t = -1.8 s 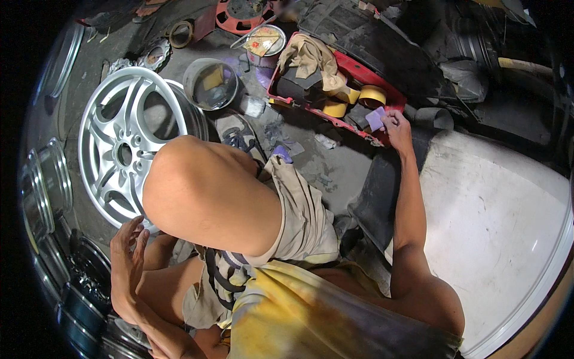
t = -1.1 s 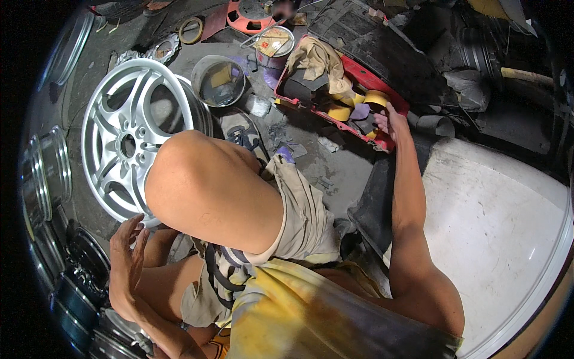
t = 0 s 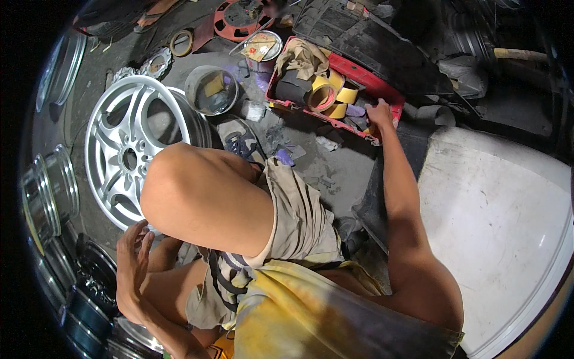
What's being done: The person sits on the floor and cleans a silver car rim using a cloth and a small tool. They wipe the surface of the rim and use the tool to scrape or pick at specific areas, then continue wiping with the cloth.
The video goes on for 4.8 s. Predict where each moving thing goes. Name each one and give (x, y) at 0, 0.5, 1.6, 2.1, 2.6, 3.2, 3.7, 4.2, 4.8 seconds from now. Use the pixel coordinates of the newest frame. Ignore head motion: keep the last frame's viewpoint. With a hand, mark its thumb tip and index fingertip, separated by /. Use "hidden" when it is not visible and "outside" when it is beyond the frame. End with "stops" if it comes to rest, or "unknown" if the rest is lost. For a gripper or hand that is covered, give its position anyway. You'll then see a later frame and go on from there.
purple sandpaper piece: (355, 111) (337, 69) hidden hidden hidden hidden hidden hidden hidden
yellow tape roll: hidden (360, 111) (398, 98) (361, 122) (361, 122) (361, 122) (361, 122) hidden hidden
dark sandpaper sheet: (358, 121) (345, 86) (331, 64) (331, 64) (331, 64) (331, 64) (331, 64) hidden hidden
small worn sandpaper scrap: hidden hidden hidden hidden (366, 110) (370, 102) (384, 95) (194, 83) (159, 153)
left hand: (148, 233)/(147, 225) (148, 233)/(146, 222) (148, 228)/(147, 221) (150, 229)/(149, 223) (150, 232)/(149, 224) (149, 245)/(146, 231) (152, 260)/(144, 245) (153, 276)/(143, 262) (156, 288)/(138, 269)
right hand: (365, 104)/(375, 103) (345, 71)/(351, 84) (398, 97)/(401, 98) (368, 116)/(367, 110) (368, 111)/(370, 107) (375, 94)/(369, 100) (384, 85)/(387, 91) (185, 76)/(182, 71) (159, 155)/(158, 149)

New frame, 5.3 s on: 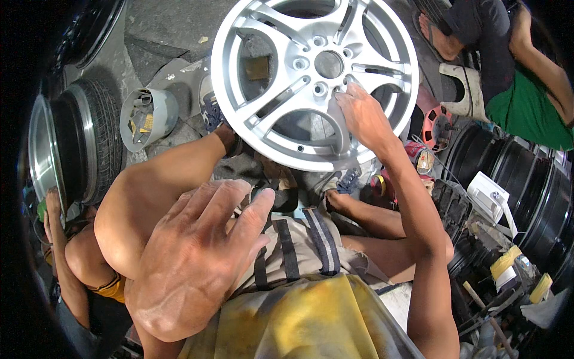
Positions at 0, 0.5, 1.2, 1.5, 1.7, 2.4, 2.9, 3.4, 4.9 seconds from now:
small worn sandpaper scrap: (340, 97) (342, 100) (343, 99) (343, 93) (344, 97) (345, 93) (343, 96) (365, 106) (341, 129)
left hand: (248, 248)/(263, 197) (249, 246)/(263, 196) (249, 244)/(262, 196) (249, 254)/(262, 211) (250, 254)/(257, 211) (238, 241)/(247, 203) (243, 237)/(251, 200) (242, 224)/(252, 188) (253, 227)/(274, 190)
right hand: (344, 104)/(341, 96) (350, 108)/(346, 102) (349, 107)/(345, 101) (348, 107)/(344, 96) (349, 106)/(346, 99) (350, 100)/(345, 94) (349, 104)/(344, 100) (371, 116)/(363, 111) (343, 133)/(339, 127)

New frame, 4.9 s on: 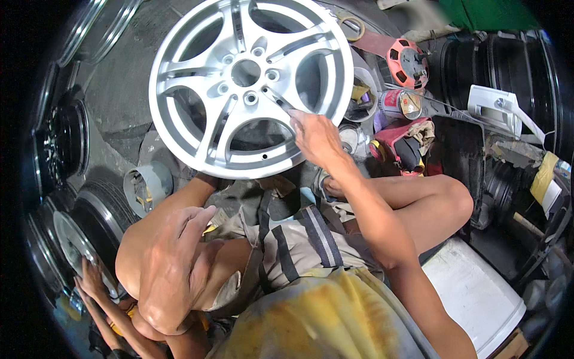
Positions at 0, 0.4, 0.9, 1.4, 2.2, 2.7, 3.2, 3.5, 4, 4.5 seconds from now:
small worn sandpaper scrap: (294, 121) (291, 128) (299, 134) (293, 129) (308, 131) (324, 122) (315, 110) (297, 92) (318, 111) (315, 107)
left hand: (213, 248)/(212, 213) (220, 235)/(220, 196) (222, 229)/(221, 191) (223, 231)/(222, 190) (225, 254)/(218, 216) (210, 257)/(199, 230) (208, 251)/(196, 228) (217, 248)/(206, 223) (212, 257)/(197, 234) (220, 254)/(207, 232)
right hand: (297, 123)/(293, 120) (288, 128)/(287, 123) (303, 136)/(305, 142) (293, 129)/(291, 125) (313, 134)/(311, 126) (343, 127)/(321, 117) (327, 109)/(318, 106) (314, 92)/(296, 89) (328, 105)/(312, 103) (327, 102)/(311, 101)

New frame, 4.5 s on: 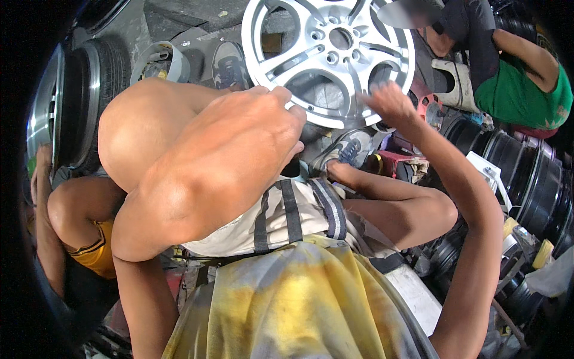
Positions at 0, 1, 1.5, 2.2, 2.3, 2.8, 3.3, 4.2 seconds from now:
beige cloth: hidden hidden (425, 174) (393, 223) (394, 222) (416, 227) stops
small worn sandpaper scrap: (363, 100) (448, 174) hidden hidden hidden hidden hidden hidden
left hand: (281, 150)/(297, 115) (287, 134)/(294, 114) (289, 109)/(290, 92) (289, 103)/(292, 88) (286, 102)/(289, 87) (296, 99)/(293, 85) (300, 101)/(303, 88) (303, 101)/(307, 89)
right hand: (376, 102)/(363, 93) (445, 177)/(448, 178) (398, 168)/(410, 168) (386, 225)/(392, 226) (387, 227)/(396, 226) (387, 179)/(387, 179) (394, 187)/(391, 187) (390, 208)/(387, 207)

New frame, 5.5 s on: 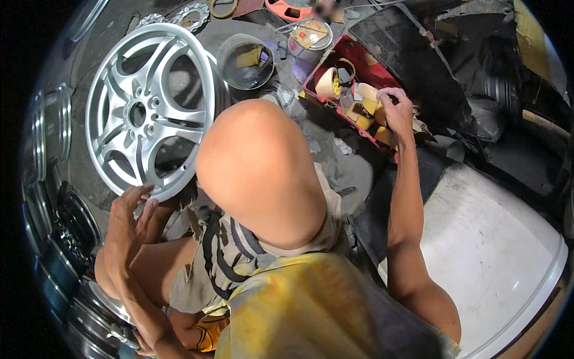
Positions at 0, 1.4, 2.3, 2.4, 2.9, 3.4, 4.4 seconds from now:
folded yellow-backed sandpaper: hidden hidden (94, 146) (93, 152) (98, 161) (103, 177) (106, 167)
gray sandpaper sheet: hidden hidden (320, 179) (323, 184) (374, 88) (359, 100) (359, 100)
right hand: (382, 93)/(381, 91) (233, 125)/(234, 104) (331, 184)/(336, 173) (335, 188)/(339, 178) (397, 99)/(410, 91) (338, 139)/(356, 144) (436, 93)/(451, 90)

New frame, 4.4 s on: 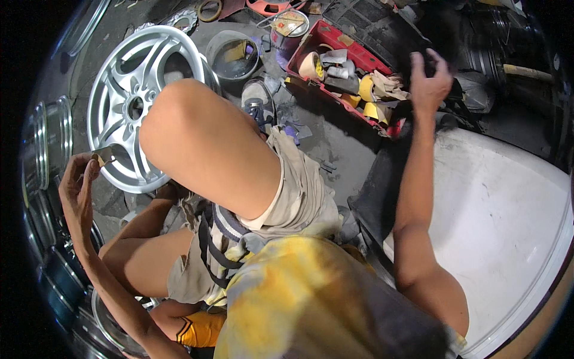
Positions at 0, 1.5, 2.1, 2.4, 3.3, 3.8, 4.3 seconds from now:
folded yellow-backed sandpaper: (103, 157) (160, 230) (151, 191) (161, 102) (160, 113) (164, 113) (154, 115)
left hand: (89, 166)/(92, 164) (144, 236)/(150, 228) (145, 244)/(142, 225) (155, 252)/(146, 237) (109, 240)/(125, 227) (137, 249)/(137, 220) (163, 258)/(161, 230)
right hand: (409, 56)/(423, 52) (163, 233)/(165, 227) (164, 188)/(137, 190) (166, 105)/(159, 100) (162, 117)/(164, 110) (161, 120)/(166, 115) (155, 119)/(160, 115)

